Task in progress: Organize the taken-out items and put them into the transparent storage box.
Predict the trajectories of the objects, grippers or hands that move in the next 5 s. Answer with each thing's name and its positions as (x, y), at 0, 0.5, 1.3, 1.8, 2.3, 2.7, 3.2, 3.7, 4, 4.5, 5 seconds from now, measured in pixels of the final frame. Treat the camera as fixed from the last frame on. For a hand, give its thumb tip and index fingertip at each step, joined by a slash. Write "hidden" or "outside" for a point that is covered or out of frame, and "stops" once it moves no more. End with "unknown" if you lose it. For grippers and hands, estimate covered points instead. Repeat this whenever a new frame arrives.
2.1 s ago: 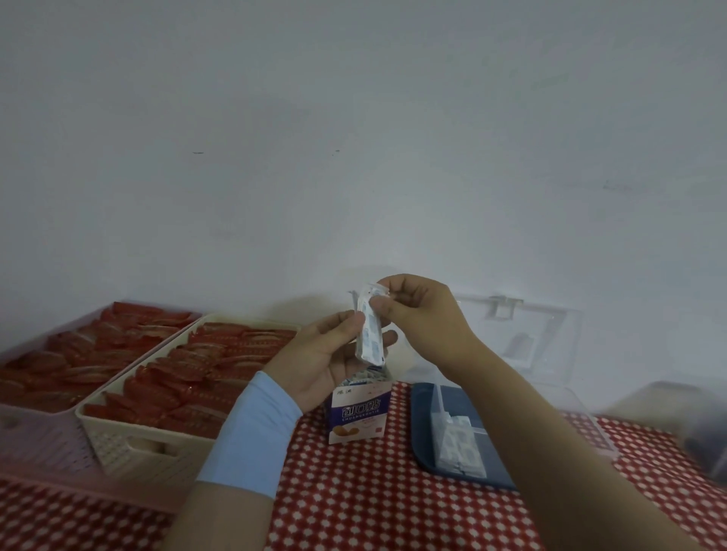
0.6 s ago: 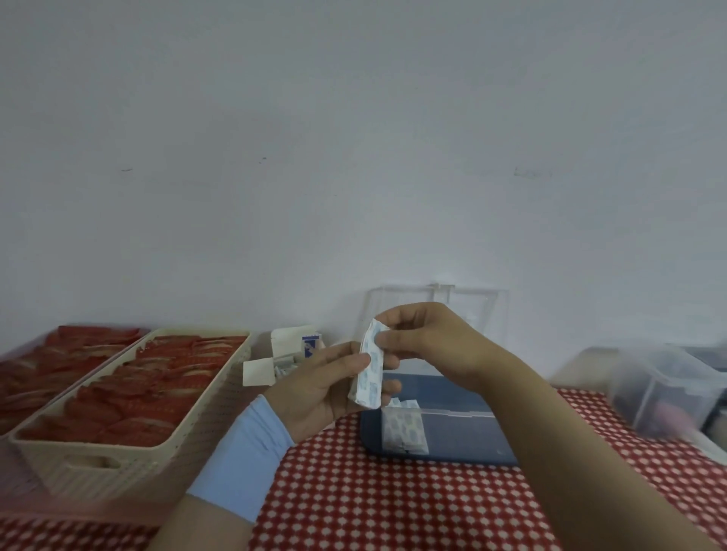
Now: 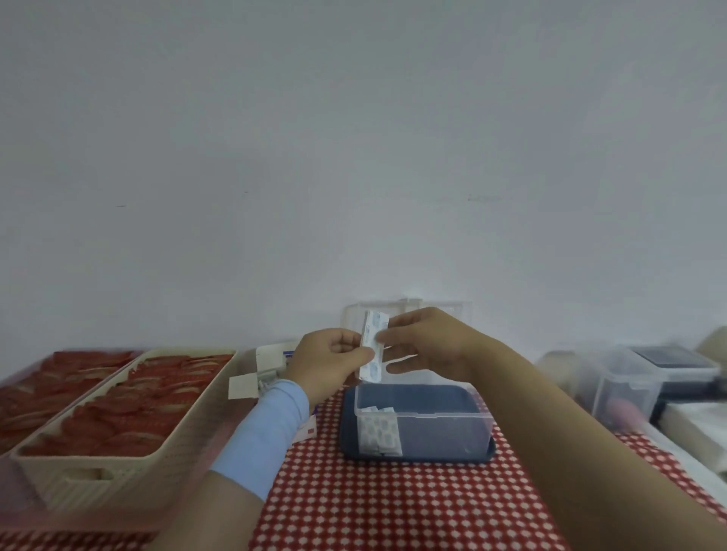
stack of white patterned bandages: (373, 347) (409, 375) (411, 432) stops
stack of blue-and-white bandages: hidden hidden hidden hidden hidden (287, 366) (265, 344) (245, 342) (242, 342) (275, 345) (261, 345)
left hand: (369, 351)/(370, 347) (399, 374)/(393, 367) (394, 436)/(369, 436) (396, 434)/(370, 435) (303, 324)/(318, 322) (275, 372)/(282, 352) (269, 346)/(264, 352) (250, 340)/(249, 348) (247, 340)/(248, 349) (272, 332)/(286, 337) (263, 332)/(284, 331)
right hand: (377, 340)/(375, 342) (414, 373)/(416, 374) (414, 418)/(423, 418) (416, 410)/(425, 415) (357, 327)/(350, 326) (294, 366)/(296, 363) (283, 345)/(284, 335) (289, 351)/(296, 351) (296, 323)/(290, 325) (290, 315)/(284, 324) (269, 317)/(267, 309)

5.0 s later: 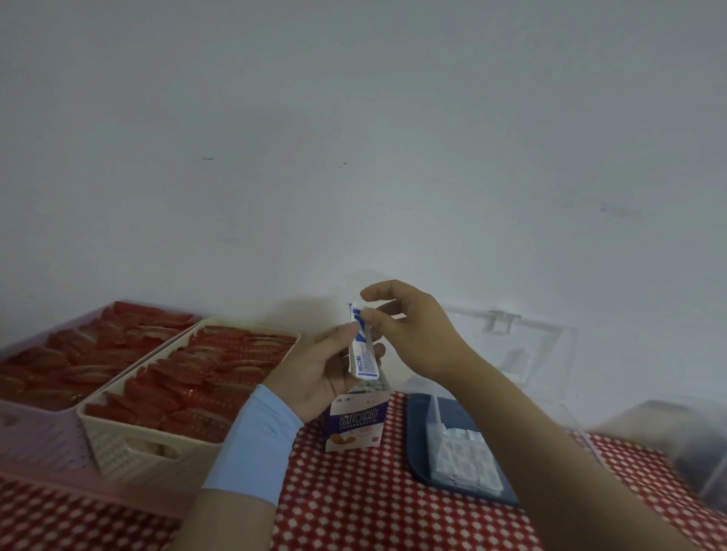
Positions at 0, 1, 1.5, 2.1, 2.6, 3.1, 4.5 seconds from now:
stack of blue-and-white bandages: (362, 342) (440, 366) (515, 370) (515, 460) (510, 470) stops
left hand: (357, 326)/(376, 327) (431, 356)/(445, 356) (504, 376)/(504, 371) (498, 470)/(478, 470) (489, 470)/(468, 466) (462, 387)/(477, 386) (352, 359)/(364, 348)
right hand: (363, 309)/(361, 300) (442, 348)/(437, 351) (518, 369)/(509, 370) (523, 456)/(527, 457) (523, 454)/(521, 447) (520, 386)/(516, 395) (380, 361)/(371, 349)

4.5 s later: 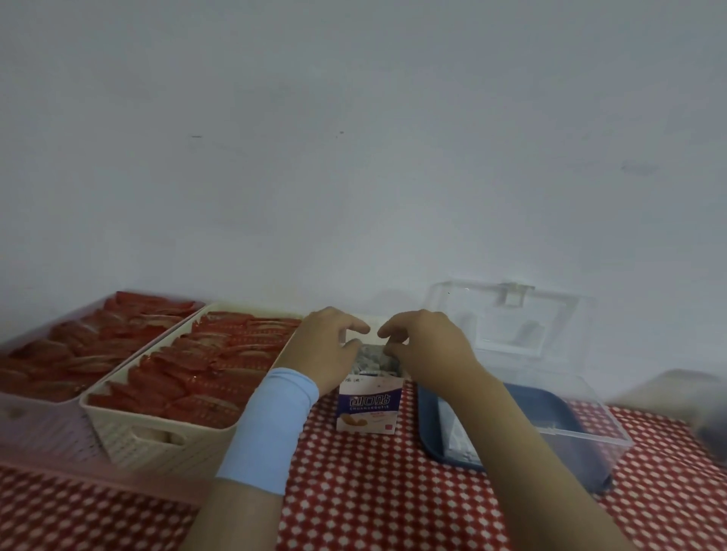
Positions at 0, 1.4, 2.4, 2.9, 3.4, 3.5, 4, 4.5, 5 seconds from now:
stack of white-backed bandages: hidden (402, 334) (388, 338) (385, 350) (407, 356) (414, 354) (487, 345) (555, 409) (548, 446)
left hand: (358, 338)/(370, 327) (394, 323)/(419, 327) (393, 323)/(407, 326) (398, 338)/(408, 336) (417, 358)/(409, 351) (424, 355)/(418, 350) (485, 349)/(484, 343) (553, 433)/(528, 428) (524, 455)/(509, 455)
right hand: (387, 340)/(378, 328) (410, 313)/(398, 287) (366, 391)/(393, 345) (402, 321)/(394, 292) (424, 330)/(411, 328) (430, 325)/(419, 323) (491, 343)/(492, 349) (557, 401)/(561, 408) (554, 424)/(553, 420)

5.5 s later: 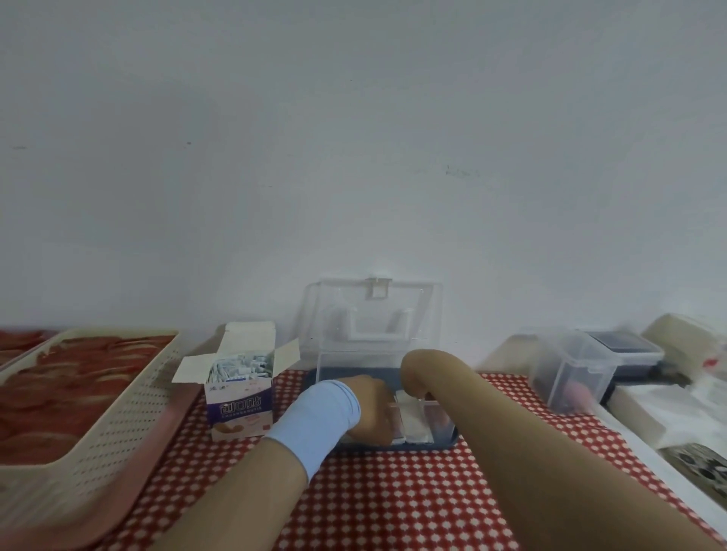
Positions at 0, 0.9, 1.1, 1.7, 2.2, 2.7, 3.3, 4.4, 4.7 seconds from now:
stack of blue-and-white bandages: hidden hidden hidden hidden hidden (236, 338) (201, 338) (217, 338) (212, 340)
left hand: (387, 429)/(380, 426) (364, 365)/(371, 358) (269, 323)/(287, 321) (216, 364)/(232, 349) (226, 352)/(236, 350) (229, 324)/(235, 332) (209, 319)/(214, 325) (230, 326)/(218, 333) (224, 329)/(214, 333)
right hand: (418, 385)/(415, 388) (395, 338)/(391, 342) (335, 324)/(323, 328) (241, 364)/(240, 365) (247, 343)/(247, 349) (247, 315)/(241, 318) (250, 320)/(244, 319) (247, 343)/(243, 349) (257, 337)/(250, 332)

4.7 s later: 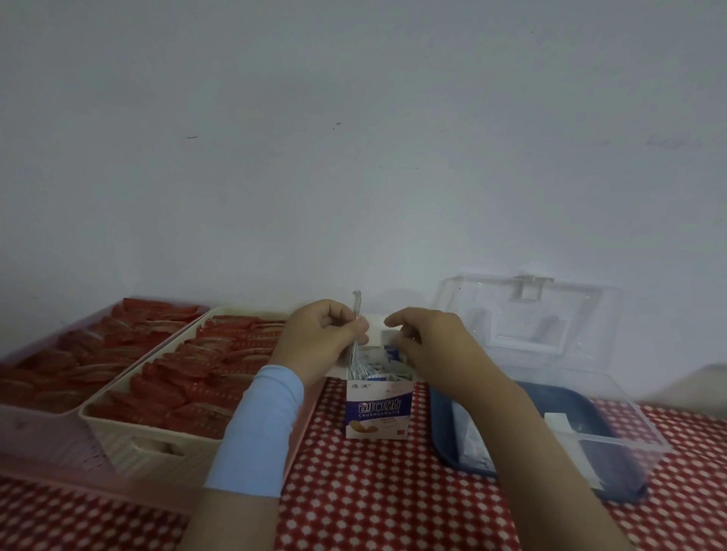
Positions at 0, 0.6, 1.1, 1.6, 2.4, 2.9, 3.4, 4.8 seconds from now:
stack of blue-and-white bandages: (354, 332) (384, 335) (379, 328) (376, 330) (435, 351) (526, 371) (581, 369) (596, 447)
left hand: (366, 321)/(356, 325) (376, 313)/(401, 317) (374, 310)/(398, 314) (378, 310)/(397, 317) (440, 338)/(456, 335) (551, 358)/(568, 353) (587, 341)/(612, 348) (611, 459)/(569, 459)
right hand: (395, 333)/(385, 326) (393, 294)/(381, 293) (360, 393)/(382, 338) (350, 374)/(383, 338) (451, 304)/(432, 307) (539, 332)/(524, 327) (603, 462)/(627, 401) (597, 416)/(587, 400)

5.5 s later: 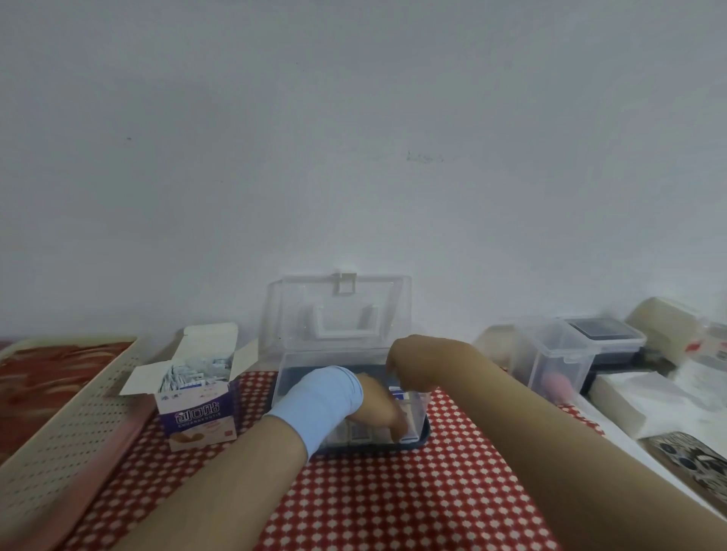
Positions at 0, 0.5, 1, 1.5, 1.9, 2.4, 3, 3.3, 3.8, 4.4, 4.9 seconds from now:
bunch of plain white bandages: hidden hidden hidden hidden hidden hidden hidden hidden (213, 364) (192, 339) (171, 333)
left hand: (407, 439)/(395, 421) (381, 401)/(387, 391) (276, 356)/(295, 355) (352, 414)/(359, 400) (377, 445)/(376, 418) (305, 349)/(321, 342) (174, 370)/(193, 358) (175, 370)/(191, 355) (195, 363)/(201, 363) (194, 337)/(190, 338) (166, 326)/(199, 326)
right hand: (404, 381)/(394, 372) (392, 365)/(388, 370) (364, 352)/(356, 359) (384, 394)/(382, 390) (386, 391)/(375, 393) (335, 321)/(320, 321) (196, 369)/(187, 367) (208, 368)/(205, 351) (214, 352)/(209, 349) (198, 317)/(191, 319) (162, 342)/(181, 279)

